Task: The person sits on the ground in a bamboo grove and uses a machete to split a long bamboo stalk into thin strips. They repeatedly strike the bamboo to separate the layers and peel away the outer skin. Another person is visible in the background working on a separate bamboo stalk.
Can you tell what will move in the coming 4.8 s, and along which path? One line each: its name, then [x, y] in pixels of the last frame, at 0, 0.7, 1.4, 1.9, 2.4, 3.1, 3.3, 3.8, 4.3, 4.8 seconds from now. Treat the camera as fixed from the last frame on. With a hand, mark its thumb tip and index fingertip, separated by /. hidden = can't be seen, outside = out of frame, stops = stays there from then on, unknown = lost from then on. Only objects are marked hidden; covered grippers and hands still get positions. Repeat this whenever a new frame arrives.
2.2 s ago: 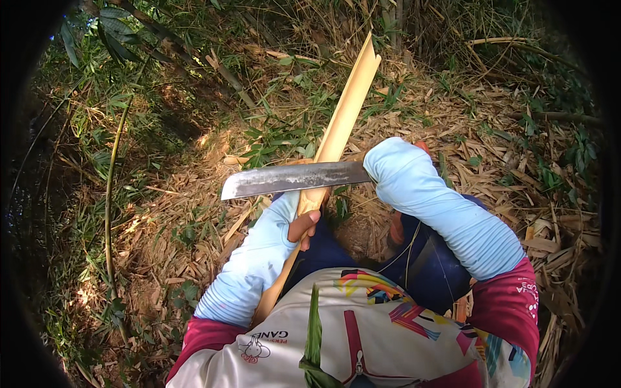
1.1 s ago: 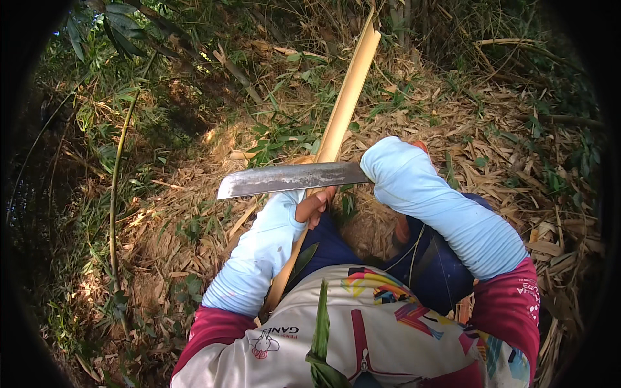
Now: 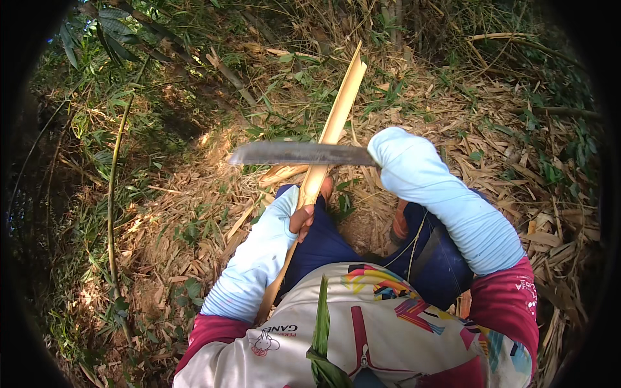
machete: [318, 154] [389, 77] [310, 188] [351, 108] [377, 78] [341, 112] [429, 63] [398, 53] [386, 73] [387, 205]
split bamboo strip: [313, 180] [319, 203] [316, 193] [320, 199] [312, 201] [300, 189] [301, 198] [295, 189] [258, 206] [214, 204]
left hand: [314, 207]/[319, 194] [311, 231]/[310, 228] [321, 214]/[325, 204] [318, 231]/[322, 219] [309, 231]/[319, 219] [292, 239]/[304, 227] [284, 255]/[296, 239] [295, 220]/[303, 203] [258, 219]/[260, 217] [219, 212]/[217, 213]
right hand: [391, 164]/[388, 157] [437, 107]/[436, 111] [386, 196]/[377, 189] [413, 139]/[408, 131] [420, 129]/[426, 119] [406, 138]/[406, 130] [450, 109]/[450, 102] [383, 112]/[392, 106] [372, 108]/[379, 102] [445, 204]/[436, 201]

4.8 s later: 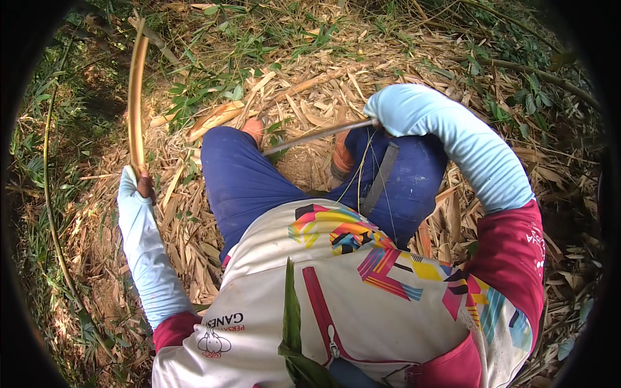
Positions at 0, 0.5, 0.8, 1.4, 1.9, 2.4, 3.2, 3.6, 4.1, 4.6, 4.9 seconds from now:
machete: [330, 131] [318, 161] [325, 98] outside [246, 67] [232, 98] outside [235, 93] [291, 7] [279, 9] [239, 84]
split bamboo strip: [138, 163] [139, 177] [150, 163] [204, 121] [226, 90] [264, 71] [236, 116] [236, 113] [241, 128] [233, 125] [236, 124]
left hand: [144, 171]/[143, 173] [145, 181]/[145, 183] [155, 169]/[156, 170] [187, 139]/[206, 141] [232, 112]/[234, 93] [256, 117]/[259, 99] [226, 159]/[231, 167] [224, 143]/[237, 149] [226, 176]/[239, 166] [220, 166]/[239, 154] [224, 169]/[234, 170]
right hand: [395, 126]/[384, 123] [365, 146]/[356, 142] [380, 107]/[370, 100] [367, 15]/outside [319, 76]/[323, 65] [315, 87]/[310, 80] [373, 26]/[383, 27] [310, 93]/[310, 85] [349, 42]/[351, 36] [340, 52]/[346, 43] [316, 88]/[315, 79]

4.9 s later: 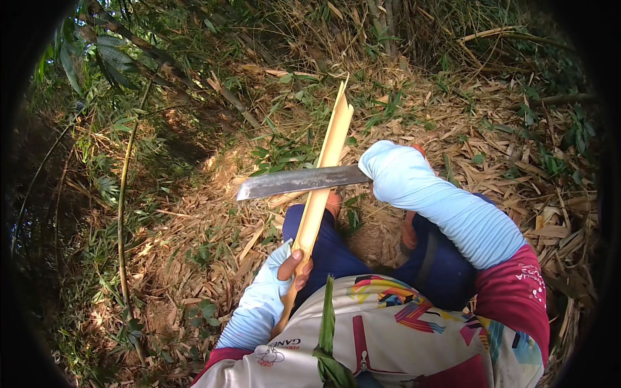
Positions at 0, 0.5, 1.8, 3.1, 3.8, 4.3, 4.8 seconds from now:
machete: [315, 178] [423, 51] [375, 79] [354, 126] [341, 146] [331, 162] [353, 127]
split bamboo strip: [313, 213] [314, 218] [323, 234] [320, 231] [288, 242] [325, 214] [322, 227]
left hand: [302, 250]/[310, 250] [297, 264]/[305, 266] [309, 256]/[312, 267] [312, 245]/[316, 257] [286, 257]/[292, 266] [321, 224]/[326, 217] [319, 235]/[319, 253]
right hand: [379, 182]/[378, 174] [432, 105]/[439, 101] [414, 121]/[417, 114] [408, 138]/[408, 132] [468, 90]/[467, 90] [391, 162]/[390, 155] [403, 129]/[404, 135]

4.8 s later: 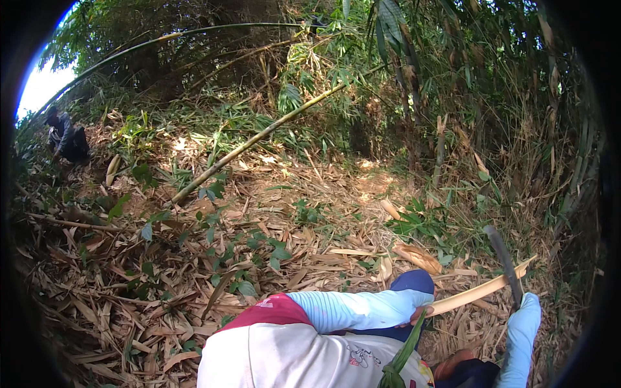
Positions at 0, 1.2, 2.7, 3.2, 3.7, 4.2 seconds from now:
machete: [508, 270] [543, 250] [445, 287] [509, 252] [468, 274] [514, 254]
split bamboo strip: [441, 307] [451, 287] [439, 285] [431, 289] [441, 287] [432, 292]
left hand: [434, 309]/[420, 319] [432, 298]/[427, 305] [423, 307]/[433, 295] [404, 318]/[419, 303] [428, 316]/[427, 297] [409, 321]/[409, 306]
right hand: [526, 302]/[523, 306] [529, 299]/[537, 300] [473, 326]/[473, 320] [520, 302]/[520, 299] [491, 318]/[493, 313] [522, 306]/[524, 301]

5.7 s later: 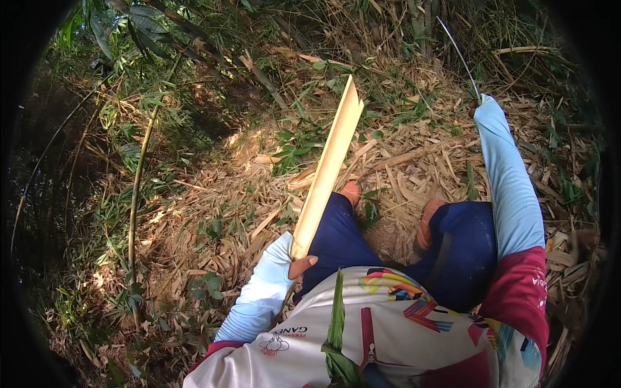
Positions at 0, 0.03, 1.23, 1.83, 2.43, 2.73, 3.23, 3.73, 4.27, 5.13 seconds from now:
machete: [463, 60] [450, 58] [342, 213] [258, 145] [263, 145] [325, 96] [323, 172] [320, 160] [319, 163] [321, 130]
split bamboo strip: [315, 204] [308, 209] [270, 242] [213, 136] [248, 157] [260, 142] [330, 141] [335, 133] [337, 129] [329, 128]
left hand: [313, 264]/[306, 250] [312, 262]/[304, 250] [285, 250]/[287, 242] [199, 213]/[159, 216] [291, 200]/[281, 186] [293, 197]/[285, 182] [345, 197]/[342, 191] [344, 197]/[342, 179] [337, 204]/[333, 197] [325, 217]/[321, 209]
right hand: [460, 109]/[462, 103] [451, 108]/[453, 102] [388, 212]/[384, 201] [331, 197]/[330, 184] [315, 212]/[319, 201] [351, 160]/[359, 151] [386, 174]/[386, 166] [387, 164]/[381, 158] [387, 158]/[381, 152] [388, 150]/[382, 145]

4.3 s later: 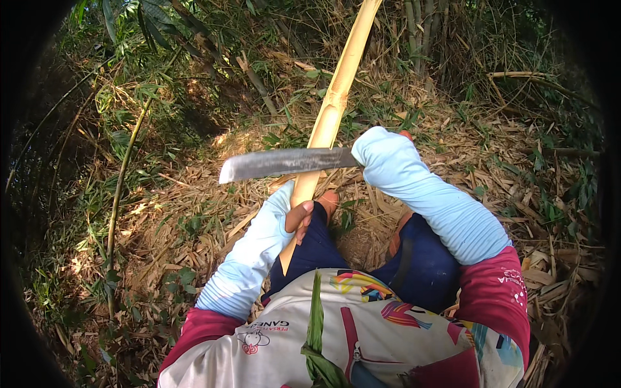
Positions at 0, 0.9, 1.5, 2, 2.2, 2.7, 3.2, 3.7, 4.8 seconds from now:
machete: [305, 160] [311, 129] [332, 109] [313, 134] [300, 165] [302, 153] [329, 101] [460, 88] [298, 170]
split bamboo strip: [326, 129] [318, 127] [318, 135] [316, 137] [323, 133] [318, 126] [321, 134] [320, 174] [322, 133]
left hand: [314, 203]/[312, 195] [301, 214]/[299, 206] [298, 224]/[294, 218] [299, 218]/[295, 212] [301, 219]/[296, 214] [297, 222]/[293, 216] [294, 234]/[289, 226] [273, 261]/[269, 256] [324, 219]/[321, 184]
right hand: [373, 165]/[368, 158] [374, 157]/[369, 152] [385, 147]/[381, 138] [378, 151]/[375, 146] [369, 154]/[364, 149] [374, 154]/[367, 147] [389, 136]/[386, 130] [459, 122]/[461, 122] [369, 174]/[362, 170]

